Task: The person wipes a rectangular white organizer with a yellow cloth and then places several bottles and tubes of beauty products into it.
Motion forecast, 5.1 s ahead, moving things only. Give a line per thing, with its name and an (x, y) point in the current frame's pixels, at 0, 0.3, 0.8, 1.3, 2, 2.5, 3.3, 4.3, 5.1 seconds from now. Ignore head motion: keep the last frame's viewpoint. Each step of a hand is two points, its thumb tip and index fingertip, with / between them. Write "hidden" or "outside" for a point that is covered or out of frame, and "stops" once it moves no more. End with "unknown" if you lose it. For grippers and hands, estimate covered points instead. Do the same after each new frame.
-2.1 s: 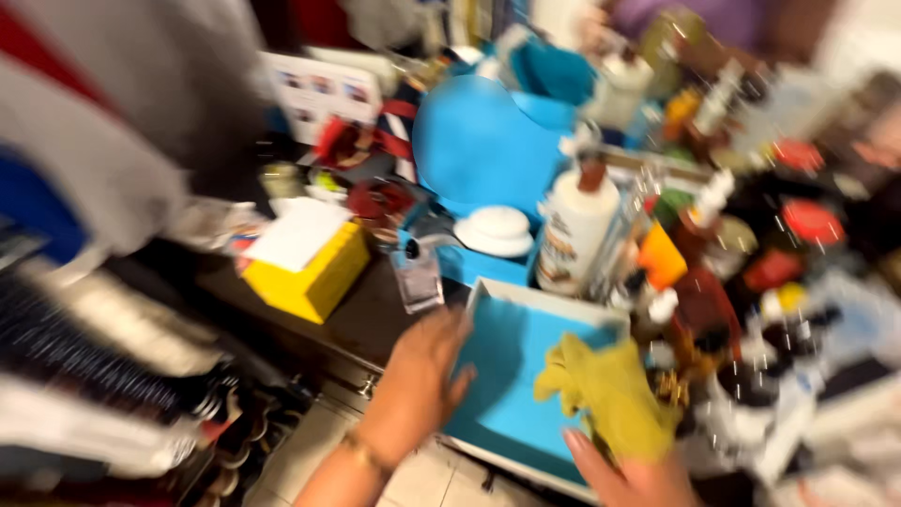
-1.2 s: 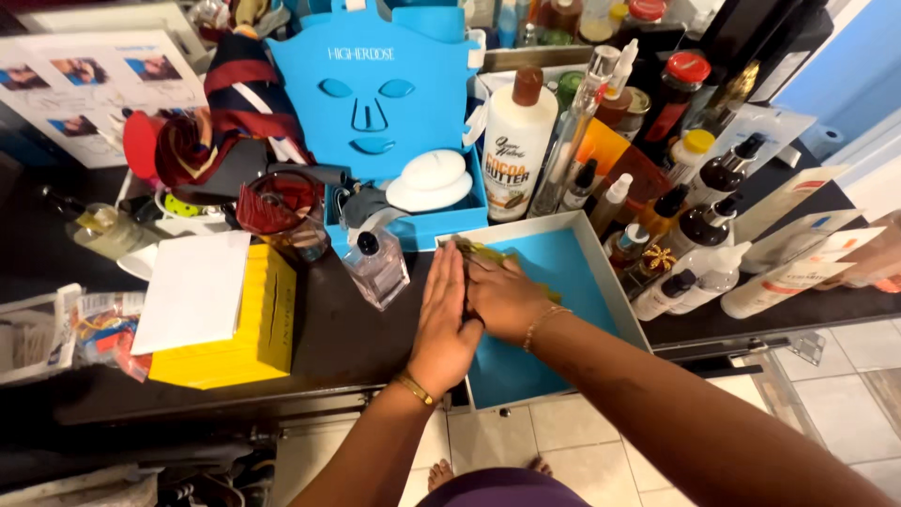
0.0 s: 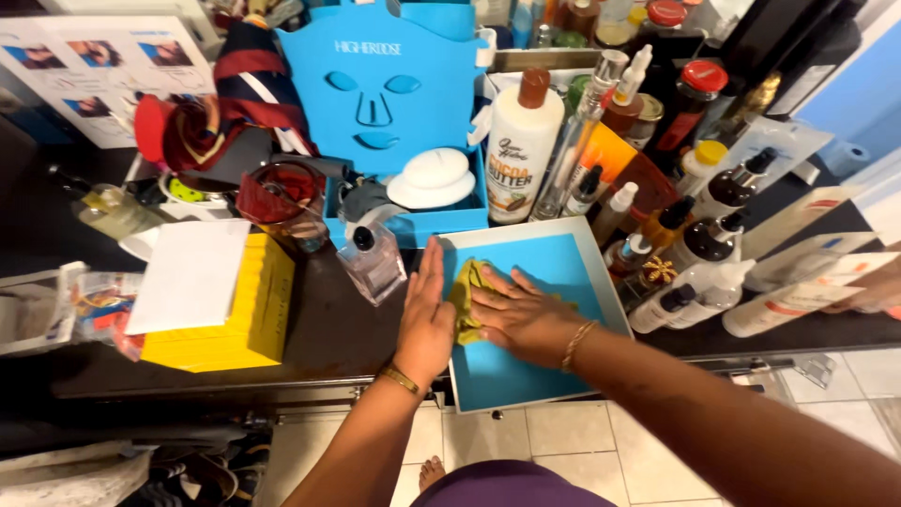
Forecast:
yellow cloth: (472, 299) (509, 343) (479, 310) (457, 313) (504, 266) (503, 335) (500, 323) (465, 297) (555, 292)
white rectangular organizer with blue bottom: (532, 315) (527, 314) (524, 314) (525, 312) (525, 314) (524, 307) (524, 314) (521, 300) (527, 307)
right hand: (489, 334)/(466, 305) (543, 353)/(514, 344) (484, 336)/(466, 305) (459, 294)/(455, 279) (530, 279)/(536, 274) (517, 338)/(514, 312) (490, 313)/(481, 303) (474, 298)/(478, 294) (547, 274)/(555, 274)

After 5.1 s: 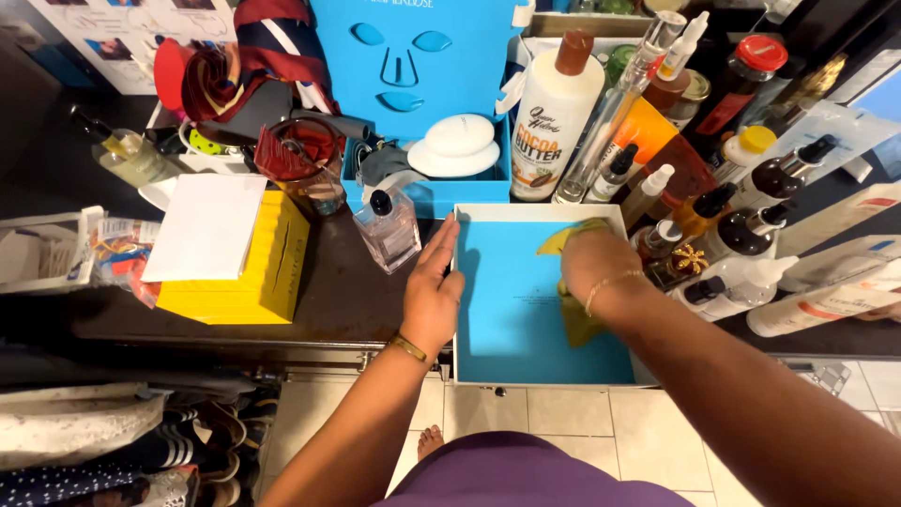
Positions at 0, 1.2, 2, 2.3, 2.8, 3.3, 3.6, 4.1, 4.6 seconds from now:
yellow cloth: (576, 282) (498, 325) (548, 312) (530, 269) (489, 280) (583, 332) (553, 287) (474, 294) (598, 362)
right hand: (569, 262)/(577, 263) (522, 327)/(514, 326) (571, 338)/(568, 317) (541, 298)/(536, 287) (499, 271)/(502, 263) (597, 375)/(609, 364) (568, 240)/(571, 252) (494, 318)/(492, 317) (609, 372)/(611, 371)

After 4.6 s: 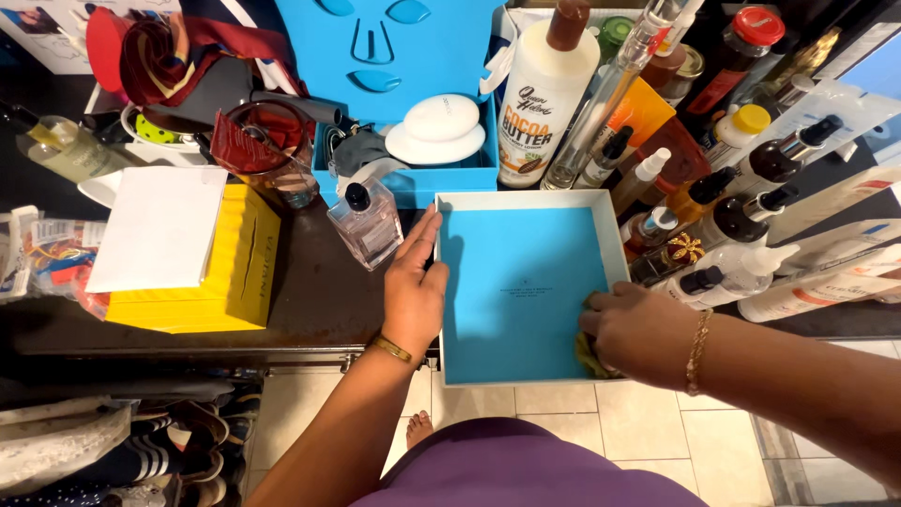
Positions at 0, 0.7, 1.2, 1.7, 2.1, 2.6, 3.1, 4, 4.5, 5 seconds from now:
yellow cloth: (590, 352) (520, 284) (542, 234) (459, 336) (525, 262) (489, 304) (493, 273) (485, 242) (561, 312) (448, 353)
left hand: (436, 264)/(438, 215) (444, 265)/(446, 217) (442, 265)/(444, 215) (437, 258)/(439, 209) (448, 268)/(449, 214) (447, 272)/(449, 220) (452, 268)/(451, 208) (444, 274)/(456, 210) (452, 264)/(466, 208) (438, 258)/(453, 202)
right hand: (601, 363)/(604, 361) (538, 311)/(531, 293) (568, 246)/(563, 231) (491, 358)/(482, 356) (533, 290)/(518, 277) (530, 331)/(499, 294) (524, 336)/(509, 308) (496, 281)/(498, 247) (597, 336)/(591, 308) (484, 371)/(470, 366)

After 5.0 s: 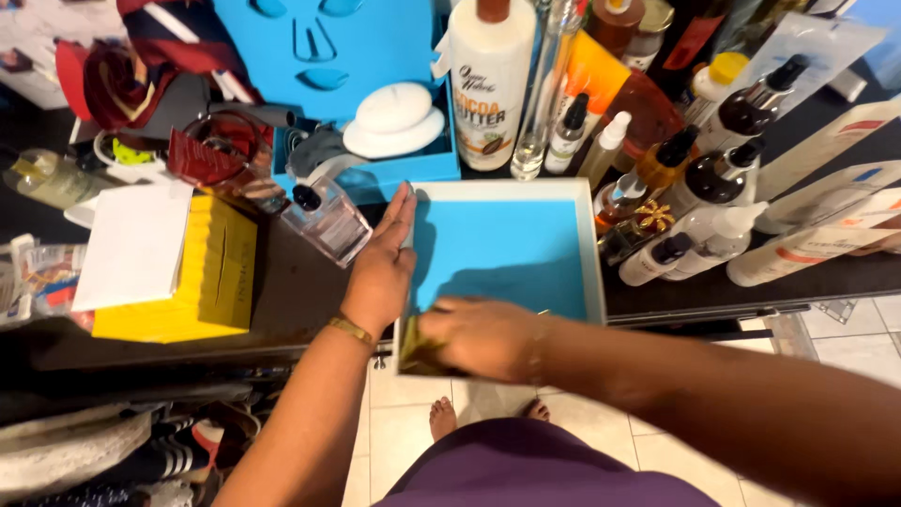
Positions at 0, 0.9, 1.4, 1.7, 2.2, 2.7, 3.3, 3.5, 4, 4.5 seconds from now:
yellow cloth: (420, 346) (452, 229) (539, 315) (484, 356) (443, 251) (442, 208) (476, 317) (467, 326) (448, 329) (424, 336)
white rectangular organizer with blue bottom: (501, 277) (508, 277) (508, 280) (510, 279) (513, 287) (513, 287) (510, 304) stops
left hand: (406, 252)/(416, 195) (408, 253)/(421, 197) (411, 249)/(420, 194) (413, 251)/(421, 199) (409, 238)/(419, 205) (410, 236)/(413, 203) (357, 400)/(395, 247) (399, 393)/(396, 247) (402, 308)/(410, 256) (375, 308)/(341, 313)
right hand: (455, 363)/(443, 359) (469, 227)/(457, 214) (559, 336)/(567, 333) (482, 351)/(499, 354) (437, 226)/(444, 250) (443, 195)/(432, 191) (501, 313)/(454, 263) (491, 308)/(443, 260) (471, 319)/(434, 276) (462, 352)/(434, 308)

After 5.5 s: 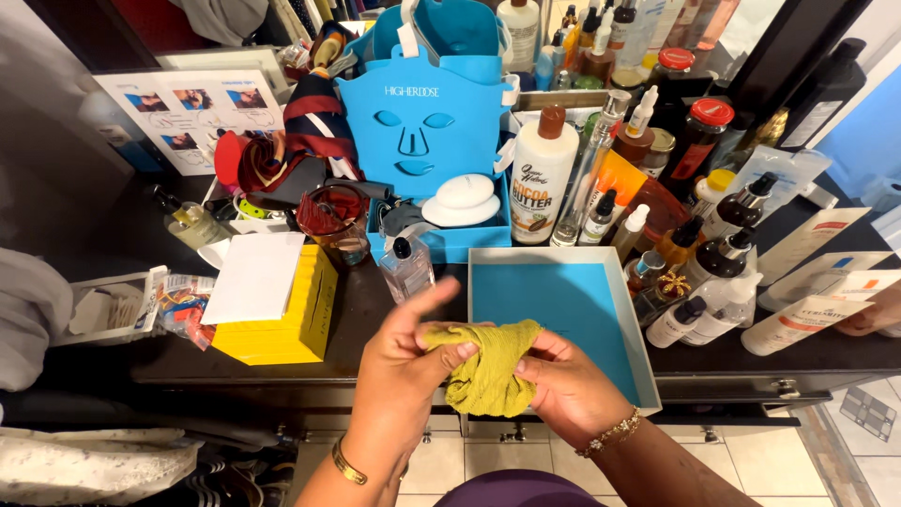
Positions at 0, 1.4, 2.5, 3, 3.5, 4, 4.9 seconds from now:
yellow cloth: (486, 366) (371, 351) (384, 351) stops
tall slim clear bottle: (591, 169) (586, 172) (478, 207) (489, 198) stops
square glass perfume bottle with black cap: (408, 270) (408, 270) (408, 270) (408, 270) (490, 265) (512, 277) (477, 281)
left hand: (468, 345)/(455, 309) (460, 347)/(445, 311) (471, 416)/(464, 389) (421, 284)/(352, 222) (492, 279)/(479, 225) (475, 293)/(468, 259) (482, 305)/(473, 244)
right hand: (517, 358)/(495, 336) (576, 164)/(617, 100) (461, 202)/(498, 180) (482, 220)/(524, 160) (513, 305)/(519, 246) (521, 295)/(526, 262) (492, 316)/(504, 294)

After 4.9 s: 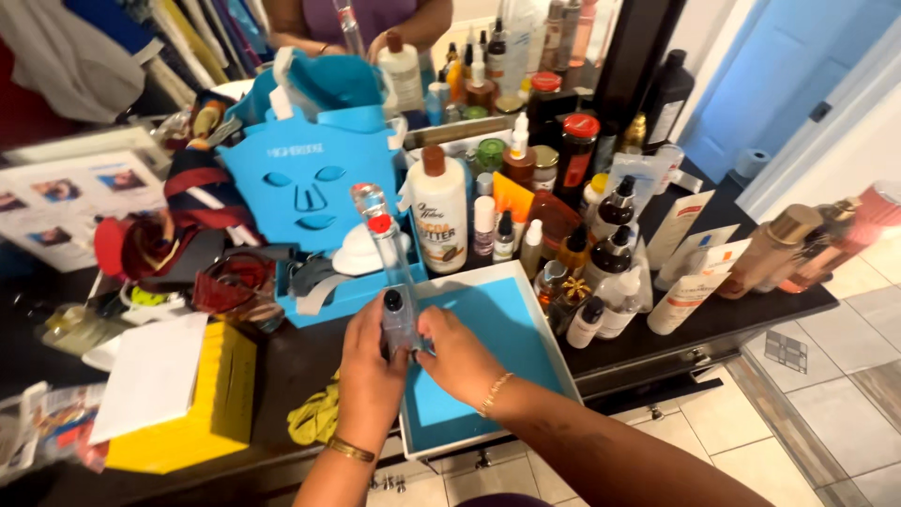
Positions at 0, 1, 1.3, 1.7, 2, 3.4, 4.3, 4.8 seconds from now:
small perfume bottle with gold flower cap: (570, 299) (510, 313) (487, 319) (409, 347) (411, 344) stops
small round glass bottle with silver cap: (550, 282) (550, 282) (550, 282) (550, 282) (550, 282) (404, 388) (410, 371) (417, 380)
pale blue translucent tube: (638, 175) (638, 175) (638, 175) (638, 175) (638, 175) (638, 175) (633, 180) (489, 201)
left hand: (404, 348)/(381, 291) (425, 339)/(392, 311) (407, 332)/(393, 304) (407, 376)/(391, 342) (413, 377)/(395, 336) (420, 412)/(394, 360) (439, 388)/(396, 338) (445, 404)/(416, 312)
right hand: (418, 355)/(425, 331) (556, 293)/(556, 268) (488, 323)/(485, 294) (402, 357)/(416, 332) (428, 350)/(444, 332) (409, 384)/(411, 368) (641, 171)/(644, 155) (512, 157)/(509, 154)

